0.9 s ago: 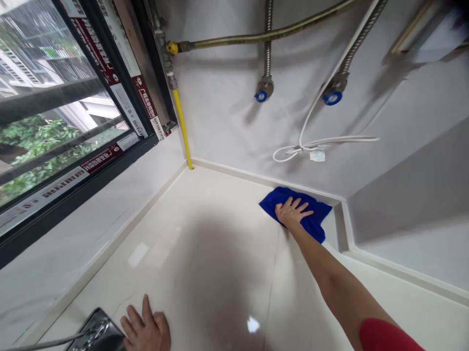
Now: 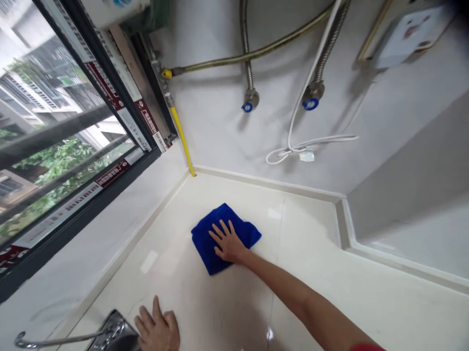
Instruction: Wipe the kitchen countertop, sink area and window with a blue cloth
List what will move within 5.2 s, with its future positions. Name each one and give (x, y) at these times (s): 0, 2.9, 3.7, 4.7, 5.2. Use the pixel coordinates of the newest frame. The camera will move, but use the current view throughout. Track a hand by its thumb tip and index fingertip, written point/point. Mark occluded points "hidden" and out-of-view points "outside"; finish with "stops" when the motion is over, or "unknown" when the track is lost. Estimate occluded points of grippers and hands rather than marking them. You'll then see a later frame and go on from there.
blue cloth: (223, 237) (183, 214) (129, 295) (190, 349) outside
left hand: (164, 310)/(154, 299) (165, 322)/(157, 305) (168, 324)/(157, 309) outside outside
right hand: (214, 249)/(209, 232) (168, 225)/(168, 213) (122, 314)/(106, 310) outside outside

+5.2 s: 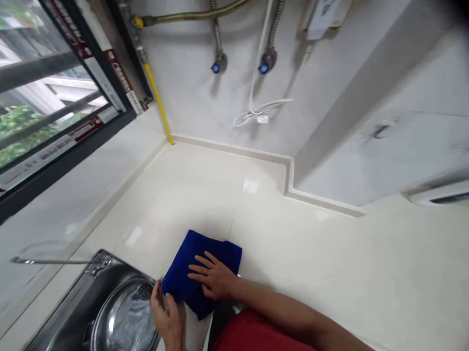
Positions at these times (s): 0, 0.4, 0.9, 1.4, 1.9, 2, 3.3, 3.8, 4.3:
blue cloth: (201, 271) (248, 258) (348, 282) outside (440, 327) (434, 325) (241, 258) (303, 281) (420, 328)
left hand: (167, 293)/(157, 282) (185, 248)/(184, 237) (193, 234)/(195, 226) (192, 235)/(194, 228) (194, 236)/(198, 229) stops
right hand: (202, 289)/(188, 277) (249, 277)/(236, 257) (337, 287)/(331, 264) (455, 331)/(467, 315) (417, 320)/(435, 313) (408, 317)/(426, 310) (225, 268)/(231, 248) (293, 295)/(292, 273) (413, 338)/(414, 314)

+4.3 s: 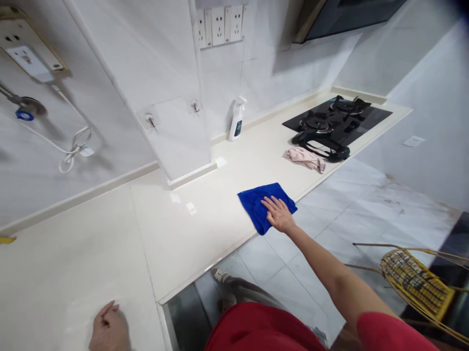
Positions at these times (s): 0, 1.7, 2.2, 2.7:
blue cloth: (267, 206) (204, 193) (176, 209) (191, 237)
right hand: (269, 213)/(262, 201) (188, 196)/(193, 185) (164, 220)/(159, 208) (188, 252)/(177, 240)

